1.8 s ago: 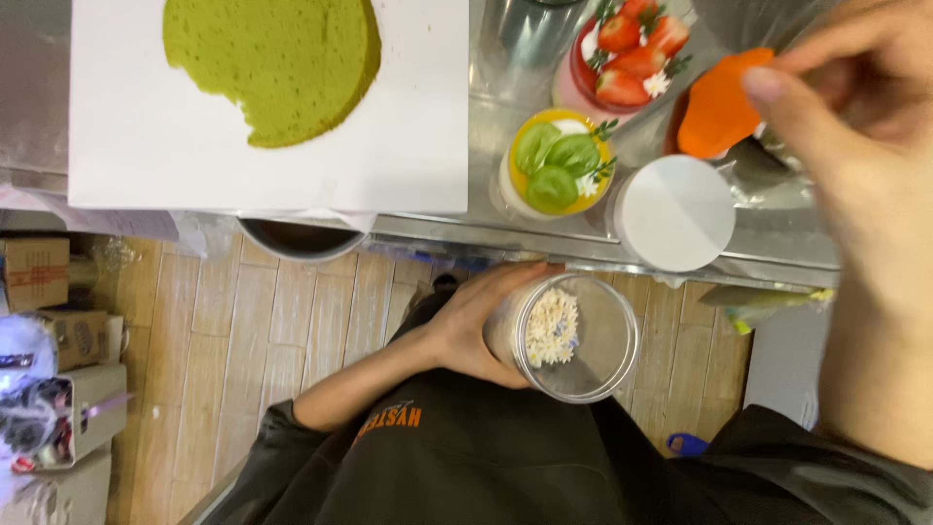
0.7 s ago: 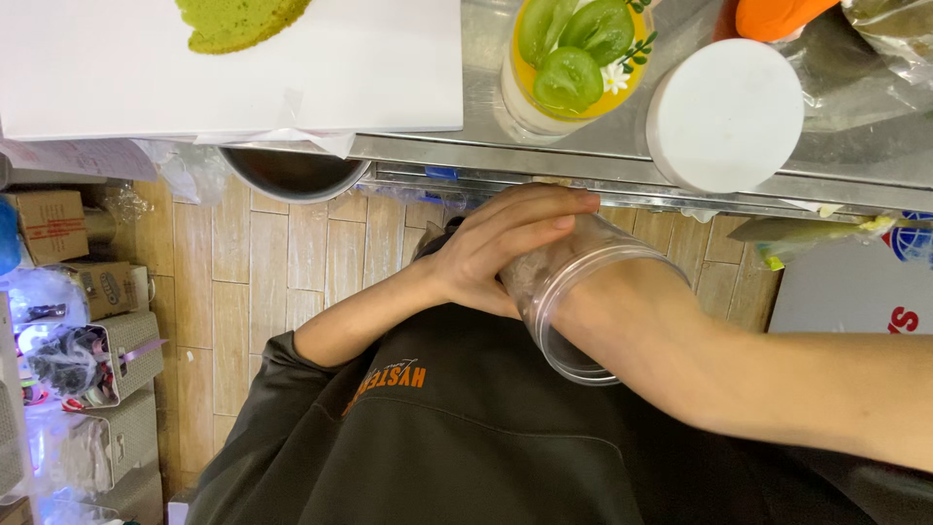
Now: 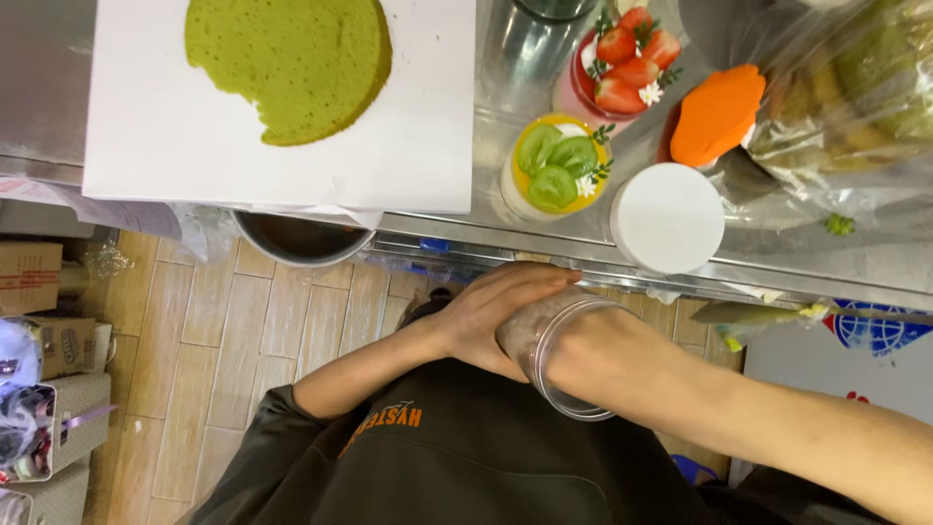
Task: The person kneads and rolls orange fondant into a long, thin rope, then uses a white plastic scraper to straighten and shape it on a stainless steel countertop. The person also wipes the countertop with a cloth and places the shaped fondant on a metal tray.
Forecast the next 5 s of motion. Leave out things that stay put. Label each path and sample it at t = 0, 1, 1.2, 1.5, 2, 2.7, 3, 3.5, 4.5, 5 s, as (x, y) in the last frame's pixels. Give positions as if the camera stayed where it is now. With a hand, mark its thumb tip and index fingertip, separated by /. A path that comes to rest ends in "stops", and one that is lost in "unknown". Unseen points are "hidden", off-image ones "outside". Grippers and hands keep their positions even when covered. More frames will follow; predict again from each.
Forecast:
clear plastic jar of sugar flowers: (561, 347) (577, 350) (578, 351) (580, 355) (572, 355) (565, 364) (560, 365) (526, 367) (508, 355) (450, 408)
white round jar lid: (668, 217) (668, 217) (668, 217) (668, 217) (668, 217) (668, 217) (668, 217) (668, 217) (547, 378) (495, 449)
small white sugar flower: hidden (592, 66) (590, 33) (552, 37) (553, 59) (560, 84) stops
left hand: (536, 379)/(562, 282) (541, 387)/(561, 271) (539, 389)/(560, 276) (539, 386)/(559, 277) (539, 386)/(554, 278) (529, 395)/(547, 289) (523, 401)/(546, 292) (502, 413)/(514, 291) (511, 398)/(535, 289) (429, 406)/(515, 386)
right hand: (555, 364)/(534, 350) (645, 55)/(646, 45) (639, 25)/(639, 16) (622, 23)/(613, 2) (623, 32)/(609, 21) (613, 53)/(641, 42) (676, 93)/(652, 52) (723, 309)/(747, 222) (560, 434)/(544, 356) (522, 489)/(474, 449)

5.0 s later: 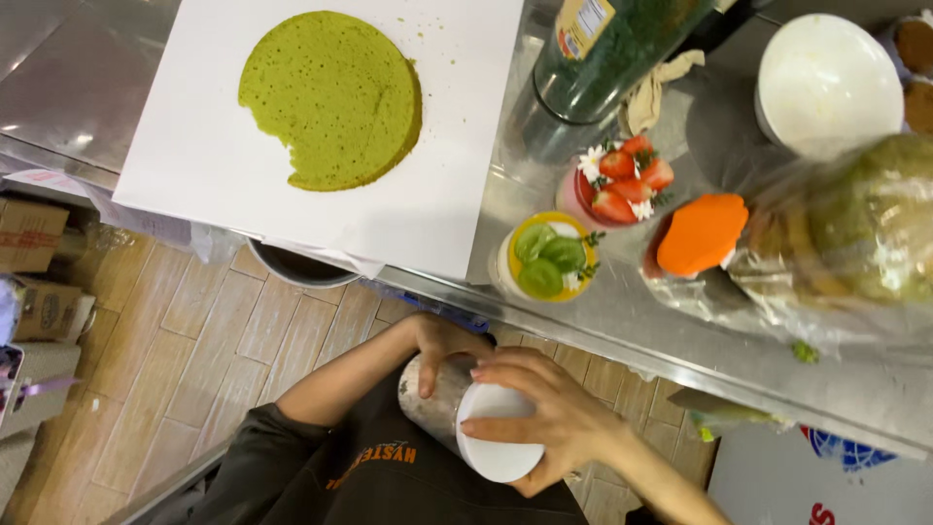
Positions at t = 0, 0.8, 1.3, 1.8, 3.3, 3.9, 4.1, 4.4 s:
clear plastic jar of sugar flowers: (440, 400) (433, 397) (530, 342) (559, 289) (539, 306) (534, 325) (539, 337) (549, 351)
white round jar lid: (500, 430) (517, 479) (660, 242) (682, 202) stops
small white sugar flower: hidden hidden hidden hidden (600, 280) (654, 104) (621, 142) (621, 176)
left hand: (421, 396)/(505, 381) (412, 398)/(491, 391) (498, 379)/(533, 276) (545, 332)/(558, 213) (504, 341)/(532, 239) (503, 357)/(528, 265) (505, 369)/(530, 278) (517, 381)/(535, 292)
right hand: (516, 477)/(473, 434) (505, 501)/(490, 506) (637, 309)/(661, 252) (622, 345)/(594, 300) (609, 301)/(625, 277) (678, 101)/(685, 61) (645, 136)/(629, 111) (638, 176)/(619, 156)

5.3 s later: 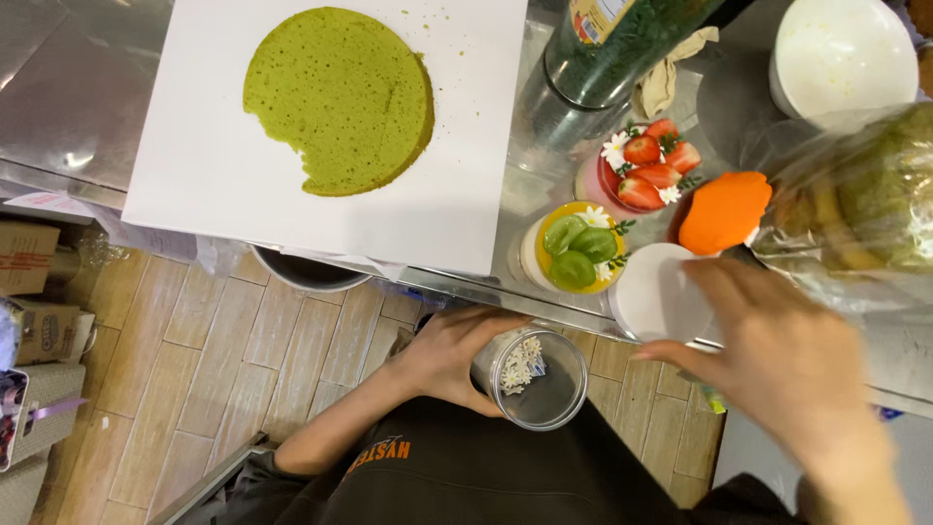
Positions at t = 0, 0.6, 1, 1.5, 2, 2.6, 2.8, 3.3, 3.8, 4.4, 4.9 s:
clear plastic jar of sugar flowers: (531, 375) (446, 367) (296, 449) (179, 286) hidden hidden hidden hidden hidden hidden hidden
white round jar lid: (659, 292) (483, 396) (325, 441) (121, 273) hidden hidden hidden hidden hidden hidden hidden
beige paper napkin: hidden hidden hidden hidden hidden hidden (461, 236) (512, 252) (468, 308) (468, 305) (561, 242)
left hand: (506, 411)/(521, 320) (452, 423)/(485, 314) (316, 443)/(408, 379) (264, 282)/(101, 251) (65, 69)/outside (421, 270)/(410, 251) (461, 263)/(465, 238) (502, 271)/(514, 249) (479, 292)/(479, 282) (471, 290)/(471, 271) (505, 304)/(527, 303)
right hand: (643, 348)/(698, 269) (514, 445)/(457, 389) (413, 462)/(323, 469) (174, 365)/(112, 225) (463, 297)/(449, 266) (478, 185)/(485, 184) (513, 276)/(479, 261) (611, 266)/(528, 265) (527, 299)/(502, 278) (545, 332)/(501, 297) (682, 322)/(616, 284)

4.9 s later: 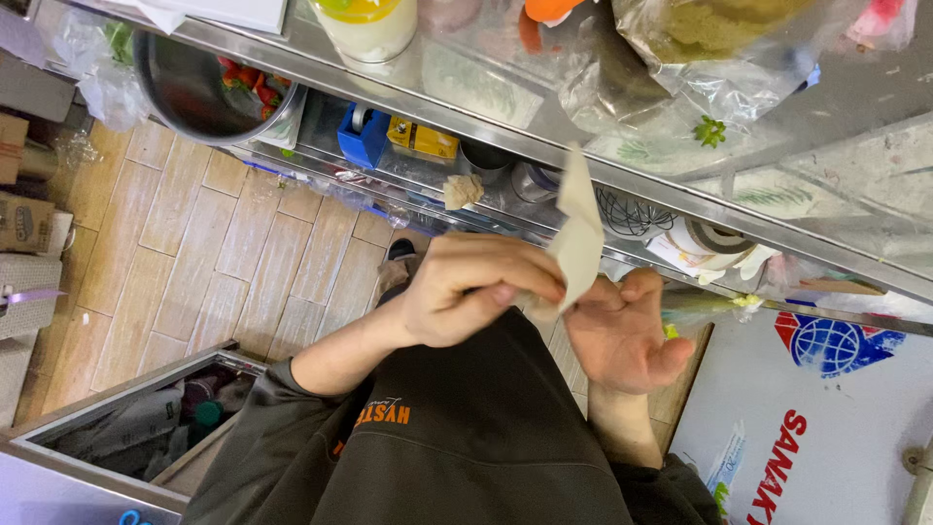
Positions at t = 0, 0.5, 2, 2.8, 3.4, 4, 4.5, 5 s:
beige paper napkin: (576, 241) (523, 237) (557, 273) (602, 294) (647, 283) (830, 109) stops
orange fondant: (551, 9) (551, 9) (551, 9) (551, 9) (551, 9) (620, 31) (673, 217) (587, 246)
left hand: (507, 291)/(528, 293) (505, 267)/(520, 255) (544, 301)/(542, 269) (589, 317)/(619, 314) (581, 304)/(619, 223) (568, 87)/(571, 2) (482, 243)/(465, 165) (331, 189)/(490, 79)
right hand: (691, 346)/(627, 294) (524, 394)/(587, 280) (618, 352)/(551, 288) (687, 339)/(684, 215) (673, 282)/(660, 295) (769, 213)/outside (720, 212)/(638, 230) (656, 269)/(586, 181)

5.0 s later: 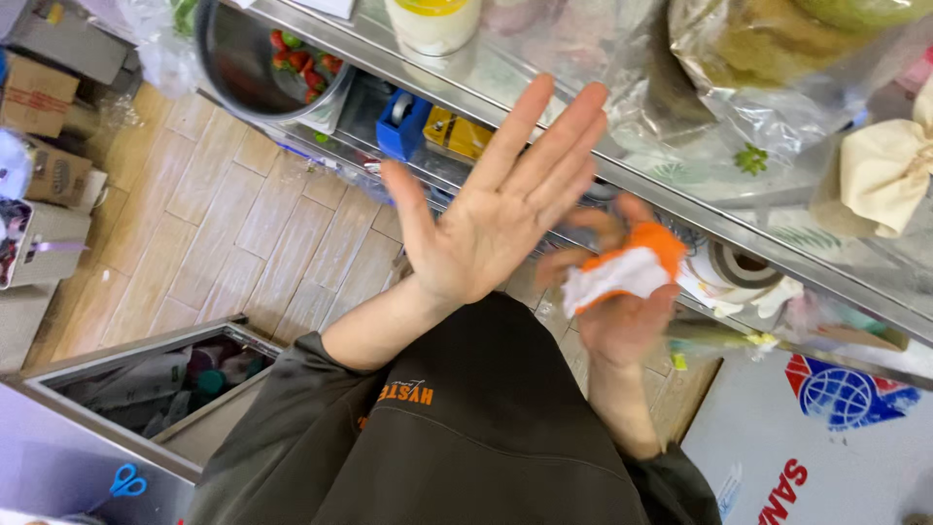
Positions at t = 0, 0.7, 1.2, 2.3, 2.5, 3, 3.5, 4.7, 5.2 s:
orange fondant: (624, 270) (600, 275) (596, 278) (573, 256) (574, 277) (542, 269) (561, 286) (582, 256) (568, 268)
left hand: (380, 178)/(546, 96) (571, 327)/(629, 243) (558, 285)/(592, 267) (496, 232)/(539, 188) (559, 282)/(594, 202) (521, 254)/(513, 231) (574, 295)/(593, 242) (454, 191)/(533, 151) (556, 244)/(564, 223)
right hand: (676, 302)/(614, 207) (672, 289)/(598, 204) (591, 289)/(609, 262) (646, 291)/(670, 260) (591, 361)/(634, 258) (593, 292)/(596, 280) (606, 349)/(567, 270) (652, 288)/(608, 253) (598, 267)/(582, 257)

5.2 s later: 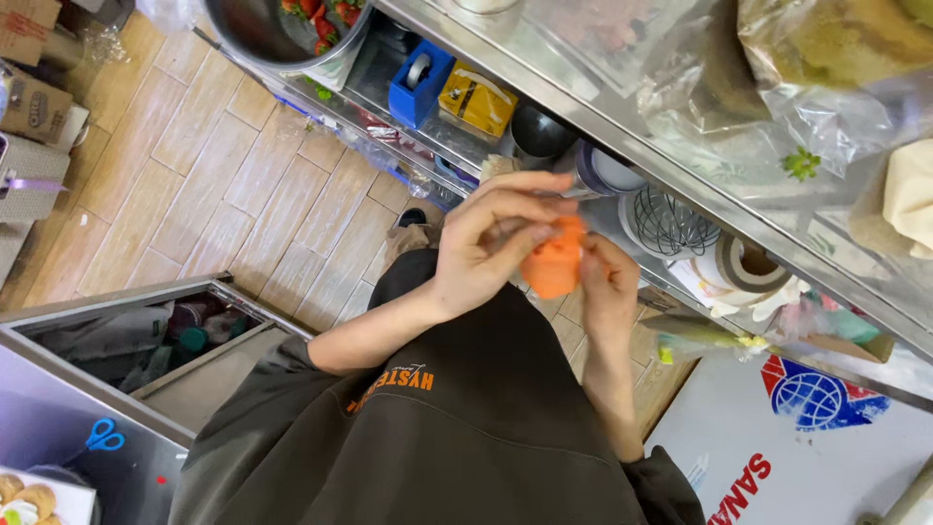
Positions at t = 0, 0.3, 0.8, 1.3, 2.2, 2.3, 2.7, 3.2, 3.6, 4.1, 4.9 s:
orange fondant: (554, 257) (549, 259) (502, 290) (479, 241) (451, 256) (443, 254) (490, 236) (489, 250) (511, 232) (488, 240) (478, 202)
left hand: (542, 233)/(549, 211) (551, 262)/(570, 232) (496, 287)/(508, 265) (486, 268)/(475, 192) (458, 240)/(449, 231) (425, 212)/(434, 211) (506, 244)/(504, 201) (493, 216)/(469, 214) (525, 264)/(518, 201) (504, 206)/(470, 212) (420, 130)/(436, 143)
right hand: (583, 253)/(566, 242) (539, 284)/(574, 210) (494, 291)/(489, 285) (500, 273)/(492, 220) (438, 276)/(461, 255) (457, 279)/(471, 268) (485, 264)/(516, 205) (486, 264)/(497, 243) (534, 263)/(520, 230) (502, 269)/(511, 256) (542, 241)/(542, 230)

